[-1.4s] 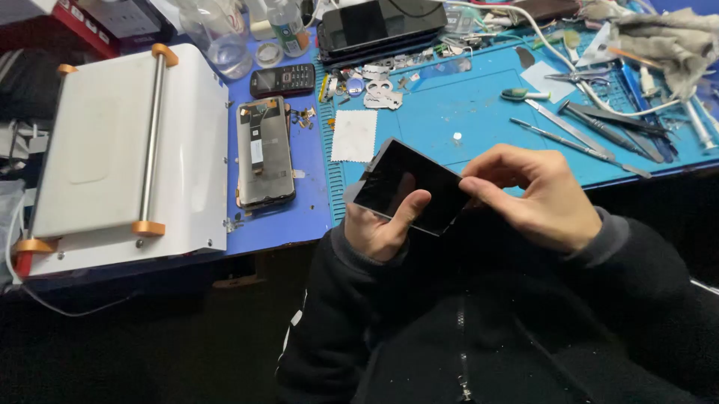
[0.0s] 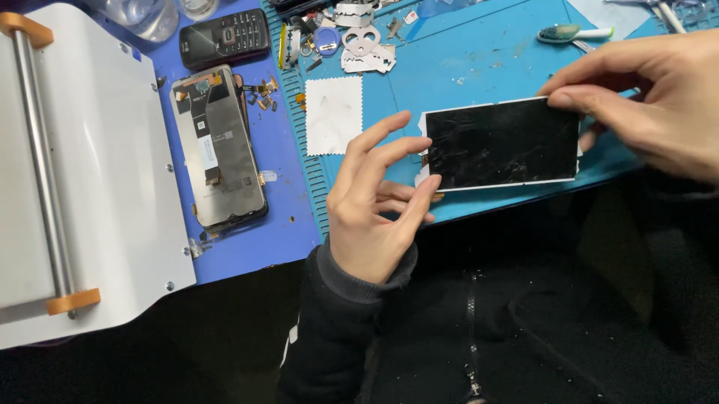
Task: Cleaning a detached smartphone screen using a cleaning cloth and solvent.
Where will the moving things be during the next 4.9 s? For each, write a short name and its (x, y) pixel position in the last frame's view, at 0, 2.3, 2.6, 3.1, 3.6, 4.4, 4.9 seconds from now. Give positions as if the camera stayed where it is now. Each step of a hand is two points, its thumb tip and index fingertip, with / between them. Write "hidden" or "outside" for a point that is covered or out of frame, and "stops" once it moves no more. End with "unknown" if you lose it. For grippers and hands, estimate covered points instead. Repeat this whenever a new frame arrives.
black phone screen with white edge: (501, 144) (480, 130) (478, 135) (485, 127) (468, 122) stops
white cleaning wipe: outside outside outside outside (629, 87) hidden hidden
left hand: (432, 180)/(424, 142) (444, 168)/(438, 137) (449, 177)/(436, 130) (452, 170)/(439, 123) (452, 189)/(422, 137) (399, 219)/(364, 159) (354, 220)/(331, 190)
right hand: (560, 96)/(552, 94) outside outside outside (655, 59)/(644, 24) (450, 189)/(433, 128) (405, 180)/(388, 152)

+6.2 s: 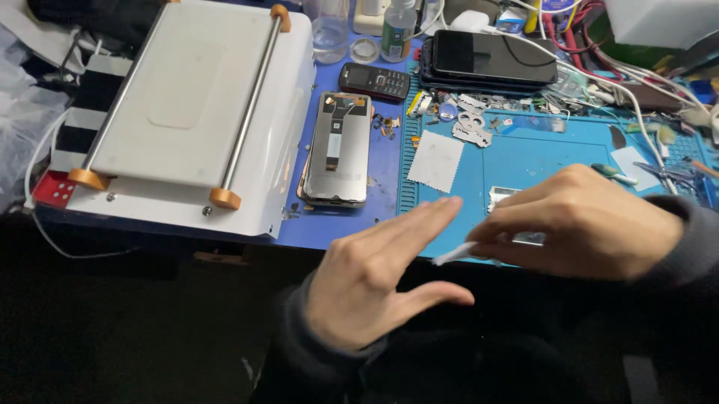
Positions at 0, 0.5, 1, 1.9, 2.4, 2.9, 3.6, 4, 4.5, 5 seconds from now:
black phone screen with white edge: (528, 215) (528, 215) (528, 215) (528, 215) (528, 215) (528, 215) (528, 215) (538, 240) stops
white cleaning wipe: (456, 254) (401, 177) (387, 158) (376, 142) (393, 165) (402, 171) (594, 284) (599, 235) (586, 231) (570, 235)
clear spray bottle: (330, 29) (330, 29) (327, 15) (454, 213) (390, 122) (341, 54) (341, 54) hidden hidden hidden
left hand: (465, 296)/(457, 198) (386, 183)/(395, 151) (354, 167)/(355, 136) (345, 157)/(346, 128) (361, 170)/(365, 143) (376, 171)/(376, 152) (520, 250)/(532, 227) (525, 251)/(541, 186) (530, 260)/(529, 186) (531, 260)/(526, 184)
right hand: (493, 257)/(482, 242) outside outside (433, 165)/(412, 188) unknown

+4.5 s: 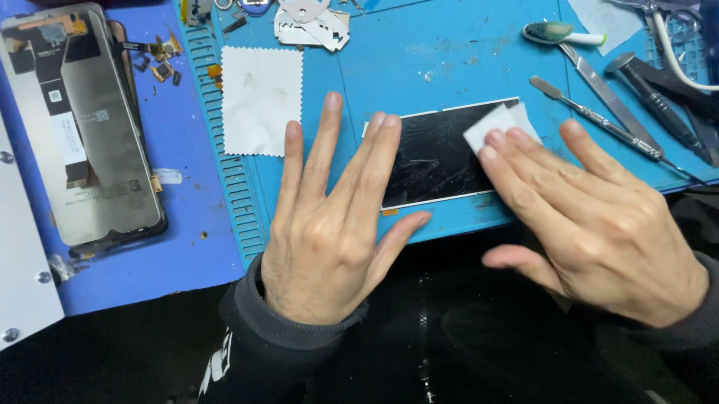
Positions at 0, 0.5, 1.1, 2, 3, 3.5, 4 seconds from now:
white cleaning wipe: (500, 127) (480, 139) (502, 143) (533, 115) (496, 144) (457, 178) (439, 171)
left hand: (421, 217)/(388, 116) (422, 219)/(382, 117) (422, 218)/(386, 118) (406, 201)/(405, 171) (406, 201)/(394, 150) (431, 230)/(385, 133) (430, 259)/(372, 132)
right hand: (482, 257)/(484, 153) (477, 222)/(476, 144) (479, 228)/(492, 149) (483, 228)/(491, 149) (469, 247)/(472, 168) (458, 259)/(445, 195) (451, 227)/(437, 176)

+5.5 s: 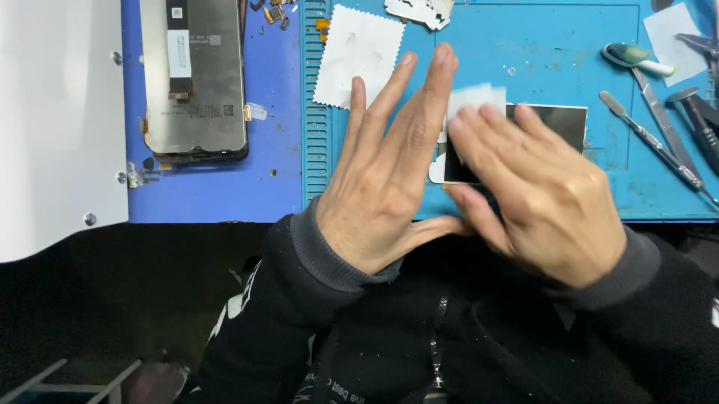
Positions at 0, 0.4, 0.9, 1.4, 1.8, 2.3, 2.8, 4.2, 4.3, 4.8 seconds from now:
white cleaning wipe: (476, 104) (470, 141) (473, 119) (478, 92) (475, 141) (456, 138) (455, 128) (488, 129) (548, 87) (502, 137)
left hand: (463, 237)/(443, 70) (460, 225)/(452, 68) (459, 209)/(451, 58) (462, 222)/(437, 67) (456, 234)/(437, 72) (450, 230)/(438, 73) (445, 228)/(436, 74) (462, 223)/(453, 74) (459, 225)/(452, 80) (458, 232)/(441, 70)
right hand: (458, 208)/(449, 147) (461, 203)/(462, 144) (460, 184)/(469, 123) (466, 167)/(467, 107) (462, 217)/(447, 166) (446, 220)/(438, 161) (462, 190)/(453, 133) (465, 221)/(468, 152) (513, 162)/(515, 110) (485, 213)/(473, 162)

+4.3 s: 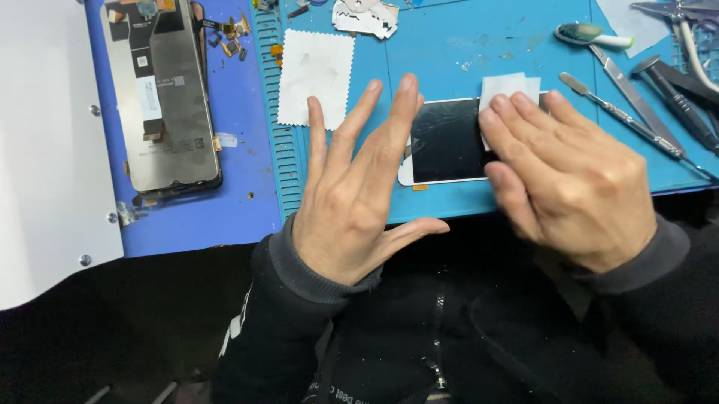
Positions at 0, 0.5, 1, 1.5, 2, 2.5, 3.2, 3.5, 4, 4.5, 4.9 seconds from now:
white cleaning wipe: (509, 94) (469, 147) (449, 123) (490, 98) (438, 135) (450, 153) (453, 121) (491, 135) (435, 150) (427, 149) (436, 119)
left hand: (440, 236)/(409, 100) (440, 243)/(395, 92) (439, 242)/(396, 95) (439, 244)/(396, 93) (437, 236)/(396, 91) (439, 244)/(398, 92) (436, 247)/(399, 99) stops
right hand: (485, 170)/(480, 119) (462, 222)/(444, 174) (456, 183)/(451, 131) (473, 169)/(468, 120) (438, 213)/(429, 160) (443, 223)/(421, 178) (467, 178)/(454, 127) (500, 186)/(479, 153) (452, 209)/(430, 181) (454, 196)/(427, 166) (439, 191)/(405, 162)

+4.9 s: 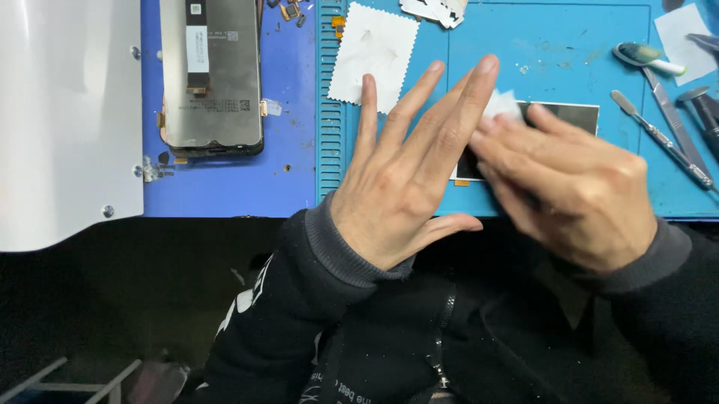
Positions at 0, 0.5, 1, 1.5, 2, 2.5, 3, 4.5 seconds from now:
white cleaning wipe: (502, 108) (497, 115) (504, 109) (503, 90) (517, 75) (530, 125) (536, 148) (530, 148)
right hand: (488, 184)/(462, 149) (463, 199)/(458, 141) (474, 190)/(470, 128) (459, 184)/(465, 116) (472, 176)/(489, 98) (515, 195)/(534, 123) (523, 219)/(537, 151) (543, 202)/(516, 169)

